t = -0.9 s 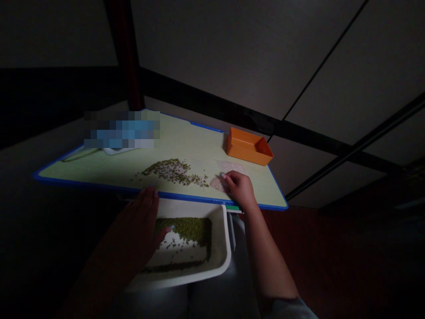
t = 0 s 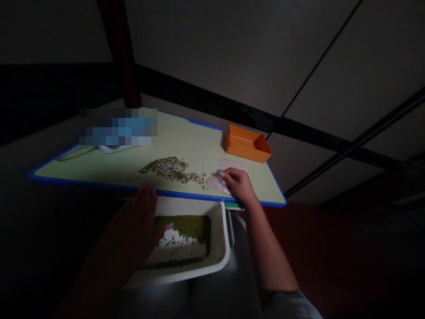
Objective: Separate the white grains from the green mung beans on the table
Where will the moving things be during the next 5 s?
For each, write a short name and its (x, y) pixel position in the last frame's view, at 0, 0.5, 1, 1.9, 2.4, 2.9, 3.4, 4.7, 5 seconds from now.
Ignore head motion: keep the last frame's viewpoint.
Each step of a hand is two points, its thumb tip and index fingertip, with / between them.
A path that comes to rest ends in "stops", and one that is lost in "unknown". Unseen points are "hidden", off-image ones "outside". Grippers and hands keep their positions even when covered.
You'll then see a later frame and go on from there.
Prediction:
translucent pink plastic scraper: (217, 182) (213, 184) (214, 182) (211, 182) (210, 187) (210, 181) (210, 185) (210, 184) (205, 186)
right hand: (220, 173)/(221, 180) (217, 177)/(218, 182) (217, 174)/(217, 180) (215, 175)/(214, 178) (214, 178)/(213, 183) (215, 174)/(214, 178) (215, 177)/(214, 181) (214, 176)/(213, 180) (209, 178)/(210, 182)

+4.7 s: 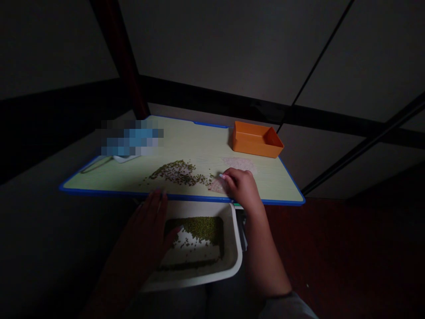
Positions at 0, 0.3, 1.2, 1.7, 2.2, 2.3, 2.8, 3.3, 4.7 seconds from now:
right hand: (222, 176)/(221, 180) (217, 179)/(218, 183) (216, 180)/(217, 184) (220, 178)/(220, 183) (220, 178)/(220, 183) (223, 177)/(223, 182) (230, 175)/(230, 178) (226, 175)/(226, 179) (227, 175)/(226, 178)

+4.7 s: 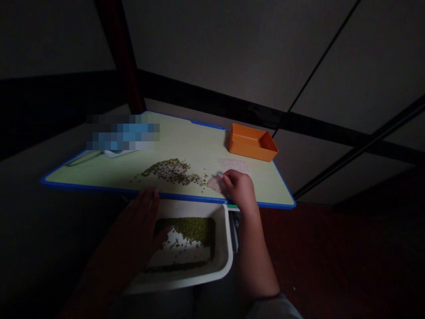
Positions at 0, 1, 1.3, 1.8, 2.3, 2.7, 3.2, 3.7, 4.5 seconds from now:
translucent pink plastic scraper: (215, 183) (219, 181) (213, 182) (215, 186) (213, 187) (213, 187) (209, 187) (207, 188) (212, 191)
right hand: (221, 176)/(221, 180) (225, 173)/(224, 178) (219, 174)/(218, 178) (221, 178)/(221, 183) (218, 178)/(218, 184) (219, 179)/(219, 186) (214, 179)/(214, 185) (212, 180)/(211, 185) (216, 182)/(218, 190)

